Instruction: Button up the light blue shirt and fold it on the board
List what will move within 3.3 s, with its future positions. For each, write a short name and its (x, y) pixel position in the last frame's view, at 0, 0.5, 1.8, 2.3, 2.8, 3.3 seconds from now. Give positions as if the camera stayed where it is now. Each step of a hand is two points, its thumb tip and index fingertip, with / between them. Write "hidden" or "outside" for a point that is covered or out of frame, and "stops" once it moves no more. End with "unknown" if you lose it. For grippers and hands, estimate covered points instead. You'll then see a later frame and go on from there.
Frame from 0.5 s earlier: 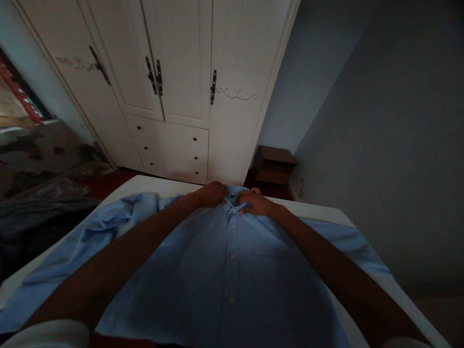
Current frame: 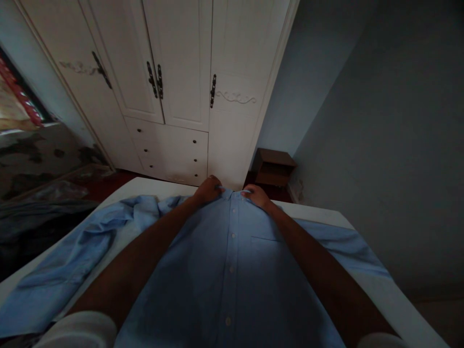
left hand: (223, 191)/(222, 190) (219, 187)/(216, 188) (202, 182)/(195, 190) (171, 197)/(160, 200) unknown
right hand: (242, 194)/(244, 196) (248, 196)/(249, 189) (264, 190)/(266, 199) (299, 223)/(295, 220) (301, 205)/(296, 208) (270, 206)/(269, 207)

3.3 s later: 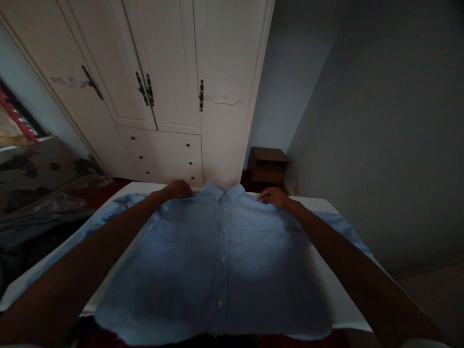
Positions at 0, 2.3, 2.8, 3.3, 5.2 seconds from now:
right hand: (260, 200)/(259, 200) (302, 212)/(303, 207) (309, 220)/(308, 213) (306, 218)/(302, 211) (246, 196)/(246, 196)

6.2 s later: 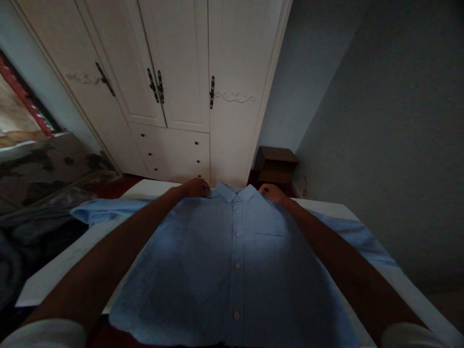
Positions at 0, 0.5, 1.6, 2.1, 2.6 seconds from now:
left hand: (209, 197)/(209, 193) (206, 195)/(206, 196) (207, 182)/(202, 182) (201, 171)/(192, 181) unknown
right hand: (259, 190)/(259, 194) (259, 199)/(260, 200) (265, 190)/(263, 194) (291, 200)/(293, 202) (313, 210)/(313, 214)

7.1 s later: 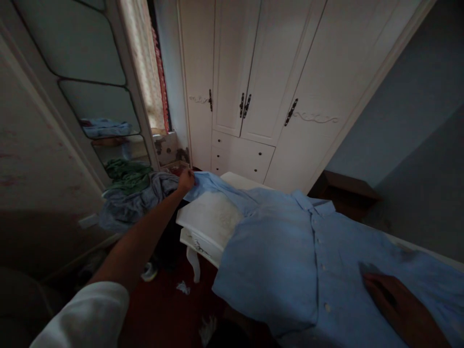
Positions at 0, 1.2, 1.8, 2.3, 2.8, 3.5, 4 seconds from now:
light blue button-up shirt: (320, 263) (351, 299) (321, 286) (333, 301) (327, 295) (332, 309) (333, 296)
right hand: (366, 283)/(362, 279) (379, 273)/(362, 256) (333, 228)/(337, 223) (451, 281)/(463, 260) unknown

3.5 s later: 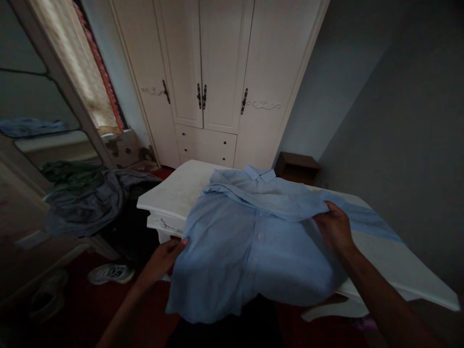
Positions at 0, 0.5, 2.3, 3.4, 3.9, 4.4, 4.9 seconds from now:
light blue button-up shirt: (257, 232) (259, 225) (250, 222) (253, 223) (257, 219) (259, 223) (259, 226)
left hand: (187, 240)/(187, 251) (209, 202)/(213, 193) (198, 196)/(207, 188) (205, 187)/(205, 190) (204, 191)/(202, 193) (207, 192)/(203, 191) (211, 191)/(204, 192)
right hand: (309, 211)/(313, 207) (317, 242)/(318, 247) unknown

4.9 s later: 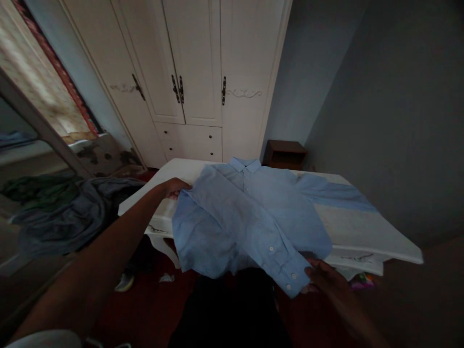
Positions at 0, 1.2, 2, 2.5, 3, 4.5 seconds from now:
left hand: (195, 189)/(189, 190) (185, 193)/(186, 198) (182, 191)/(183, 198) (182, 196)/(182, 203) unknown
right hand: (307, 267)/(302, 263) (205, 164)/(206, 164) (206, 172)/(205, 174) (206, 173)/(207, 171) (206, 173)/(206, 170) (272, 168)/(270, 170)

